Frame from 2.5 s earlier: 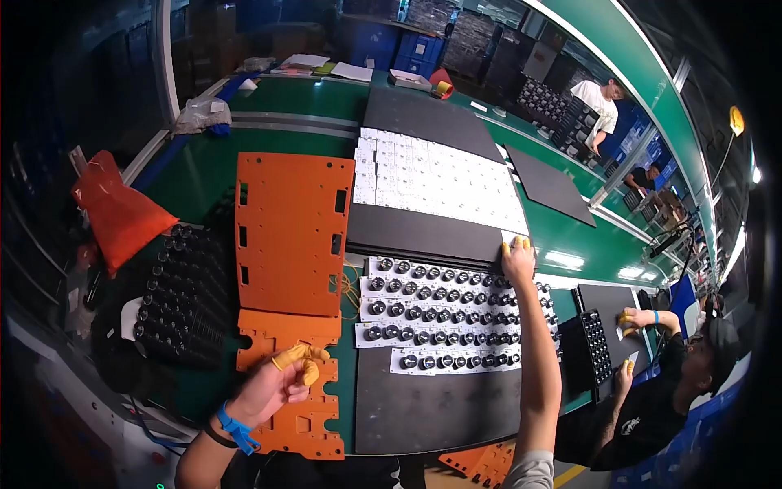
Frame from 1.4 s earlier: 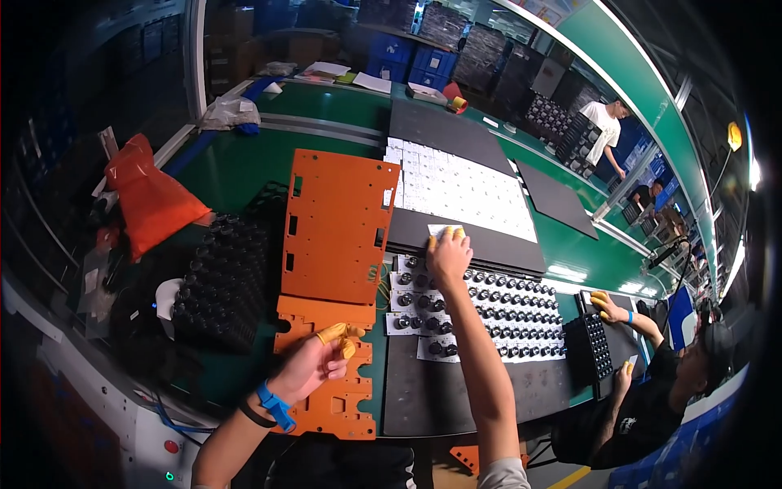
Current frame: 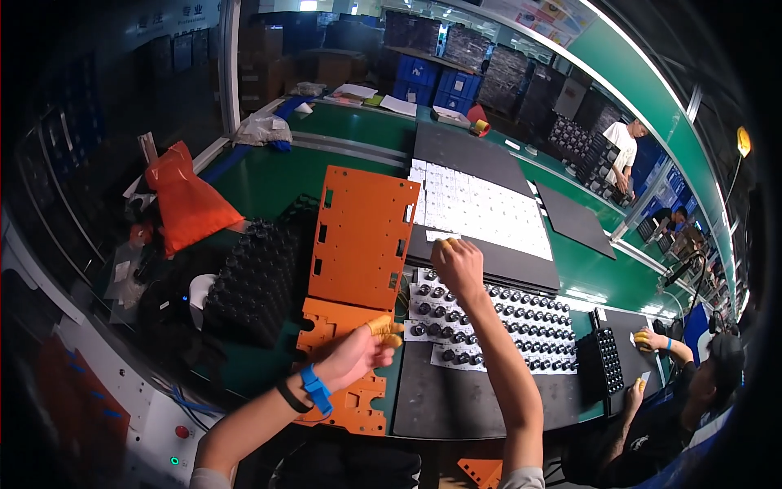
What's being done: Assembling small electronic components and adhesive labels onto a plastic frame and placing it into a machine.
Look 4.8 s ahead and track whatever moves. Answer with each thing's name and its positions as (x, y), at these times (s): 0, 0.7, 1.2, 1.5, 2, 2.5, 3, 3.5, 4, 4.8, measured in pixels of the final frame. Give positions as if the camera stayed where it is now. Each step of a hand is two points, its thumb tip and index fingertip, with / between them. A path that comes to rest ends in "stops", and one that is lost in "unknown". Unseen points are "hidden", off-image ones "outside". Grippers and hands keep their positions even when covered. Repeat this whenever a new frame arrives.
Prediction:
stack of small white circuit boards: (441, 237) (407, 332) (409, 332) (409, 332) (409, 333) (402, 323) (405, 323) (404, 321) (413, 333) (406, 329)
left hand: (382, 318)/(405, 329) (414, 310)/(435, 324) (418, 310)/(437, 325) (418, 311)/(438, 325) (417, 310)/(439, 325) (385, 286)/(421, 290) (397, 297)/(430, 306) (396, 293)/(425, 305) (409, 312)/(432, 316) (396, 291)/(421, 301)
right hand: (437, 253)/(439, 252) (458, 251)/(459, 244) (461, 247)/(463, 246) (459, 249)/(462, 249) (459, 251)/(459, 250) (417, 291)/(414, 282) (456, 251)/(461, 246) (460, 260)/(464, 258) (442, 256)/(443, 245) (433, 305)/(432, 298)

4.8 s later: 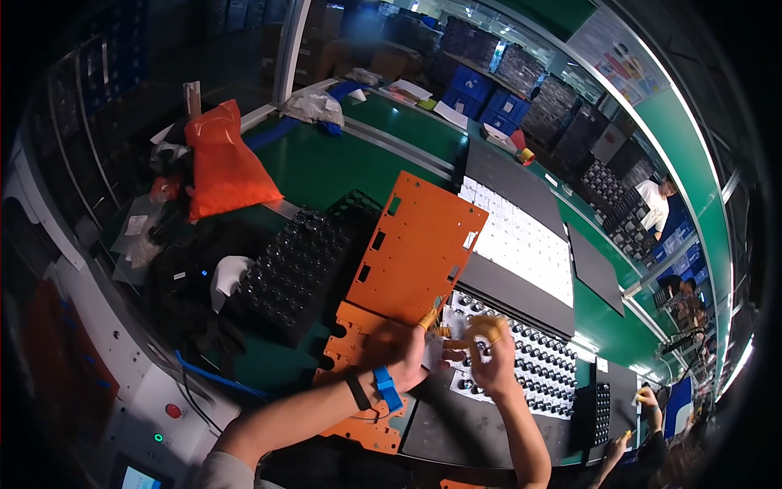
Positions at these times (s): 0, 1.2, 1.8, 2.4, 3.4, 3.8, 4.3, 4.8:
stack of small white circuit boards: (434, 352) (429, 354) (429, 353) (426, 345) (436, 353) (440, 346) (377, 361) (379, 362)
small white square circuit board: hidden hidden (470, 263) (476, 270) (482, 271) (456, 309) (394, 327) (394, 335)
left hand: (432, 313)/(455, 328) (437, 332)/(456, 345) (437, 331)/(457, 344) (425, 310)/(448, 326) (445, 332)/(459, 336) (455, 314)/(461, 328) (377, 325)/(402, 339) (385, 335)/(402, 344)
right hand: (469, 335)/(471, 330) (448, 261)/(464, 241) (450, 276)/(453, 270) (462, 314)/(466, 309) (484, 286)/(487, 283) (461, 332)/(465, 325) outside/(433, 436) unknown

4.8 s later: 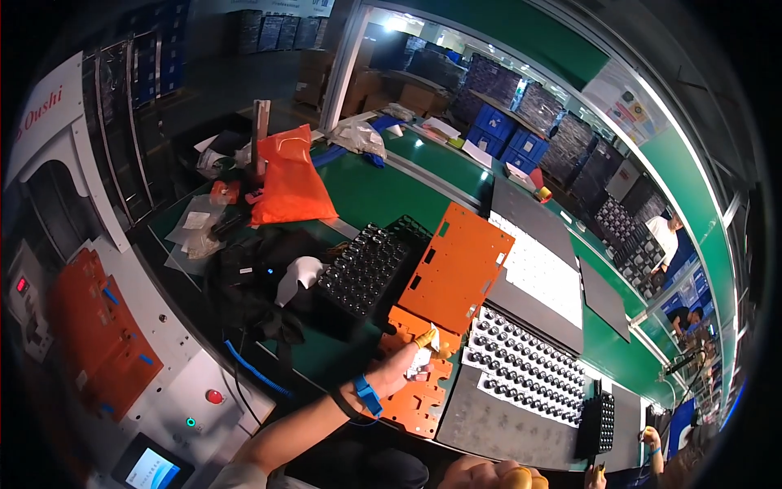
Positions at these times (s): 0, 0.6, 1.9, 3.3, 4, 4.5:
stack of small white circuit boards: (419, 361) (416, 358) (417, 358) (411, 375) (394, 388) (392, 397)
small white square circuit board: (434, 337) (431, 333) (432, 332) (427, 344) (421, 372) (421, 381)
small black round lens: hidden hidden hidden (440, 342) (433, 380) (427, 386)
left hand: (426, 337)/(440, 345) (421, 327)/(435, 339) (416, 325)/(431, 335) (413, 349)/(427, 348) (412, 390)/(420, 360) (418, 400)/(419, 358)
right hand: outside outside outside (440, 347)/(446, 343) (437, 389)/(438, 378) (432, 395)/(432, 386)

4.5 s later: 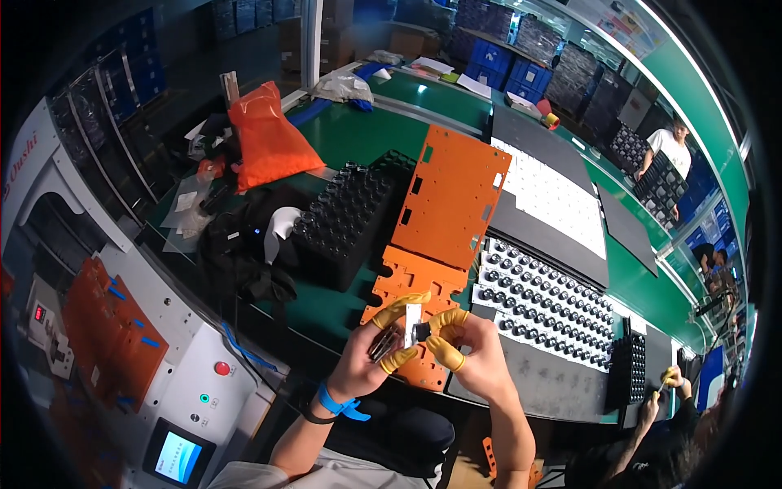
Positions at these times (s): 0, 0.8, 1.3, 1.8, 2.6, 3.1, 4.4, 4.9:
stack of small white circuit boards: (382, 346) (394, 349) (400, 341) (416, 329) (388, 307) (389, 302) (392, 321) (370, 325)
small white square circuit board: (412, 325) (421, 332) (429, 325) (438, 310) (458, 296) (457, 295) hidden hidden
small black round lens: (423, 331) (429, 337) (434, 332) (445, 314) hidden hidden hidden hidden
small black round lens: hidden hidden hidden hidden hidden hidden (379, 173) (404, 310)
left hand: (412, 348)/(410, 299) (422, 353)/(418, 303) (432, 349)/(426, 300) (438, 325)/(434, 300) (392, 301)/(412, 293) (391, 293)/(408, 281) (380, 302)/(410, 299) (379, 323)/(389, 289)
right hand: (428, 342)/(429, 331) (436, 343)/(431, 338) (439, 341)/(443, 327) (441, 328)/(457, 308) (464, 294)/(467, 316) (460, 295)/(469, 313) (376, 179)/(385, 167) (408, 324)/(405, 300)

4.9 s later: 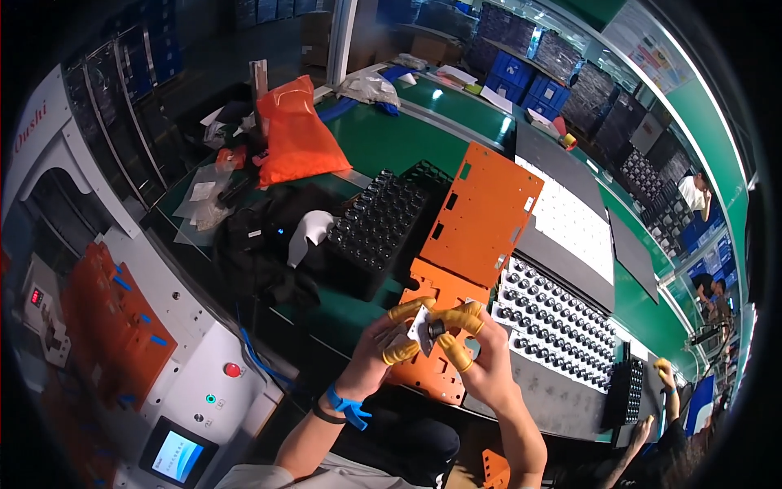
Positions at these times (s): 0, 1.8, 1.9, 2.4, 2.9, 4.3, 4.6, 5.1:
stack of small white circuit boards: (398, 340) (388, 363) (390, 363) (409, 362) (385, 357) (382, 344) (359, 357) (347, 363)
small white square circuit board: (420, 330) (430, 354) (433, 355) (467, 341) stops
small black round lens: (436, 328) (434, 359) (437, 360) (475, 342) hidden hidden hidden hidden
left hand: (410, 339)/(418, 304) (434, 374)/(419, 329) (435, 373)/(419, 328) (440, 359)/(433, 337) (393, 328)/(410, 320) (382, 346)/(391, 310) (351, 350)/(364, 324) (331, 336)/(353, 323)
right hand: (439, 341)/(437, 318) (440, 374)/(445, 353) (441, 377)/(453, 356) (472, 348)/(483, 344) (473, 340)/(471, 358) (460, 328)/(486, 338) (352, 256)/(370, 248) (333, 240)/(359, 241)

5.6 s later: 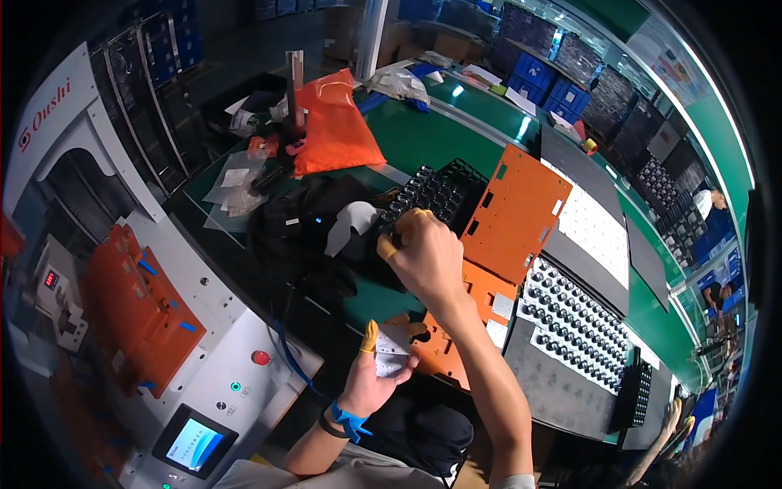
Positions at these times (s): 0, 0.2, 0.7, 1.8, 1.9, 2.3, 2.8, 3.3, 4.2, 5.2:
stack of small white circuit boards: (390, 357) (396, 363) (418, 375) (425, 377) (426, 376) (434, 363) (431, 351) (434, 354) (377, 335) (361, 350)
small white square circuit board: hidden hidden (432, 359) (449, 376) (451, 376) (457, 361) (500, 359) (480, 369) hidden hidden
small black round lens: (393, 235) (399, 304) (446, 355) (455, 380) (456, 379) (465, 365) (497, 370) hidden hidden hidden
left hand: (368, 324)/(401, 322) (375, 330)/(405, 333) (417, 347)/(441, 338) (458, 395)/(456, 352) (460, 395)/(458, 352) (471, 379)/(457, 341) (464, 354)/(457, 325) (459, 348)/(460, 331) (395, 335)/(393, 310) (397, 367)/(382, 313)
right hand: (383, 242)/(405, 241) (400, 312)/(412, 300) (448, 367)/(456, 348) (463, 394)/(462, 370) (461, 392)/(464, 368) (459, 389)/(473, 367) (503, 362)/(508, 369) (484, 369)/(483, 385) (390, 224)/(413, 222) (421, 357)/(413, 333)

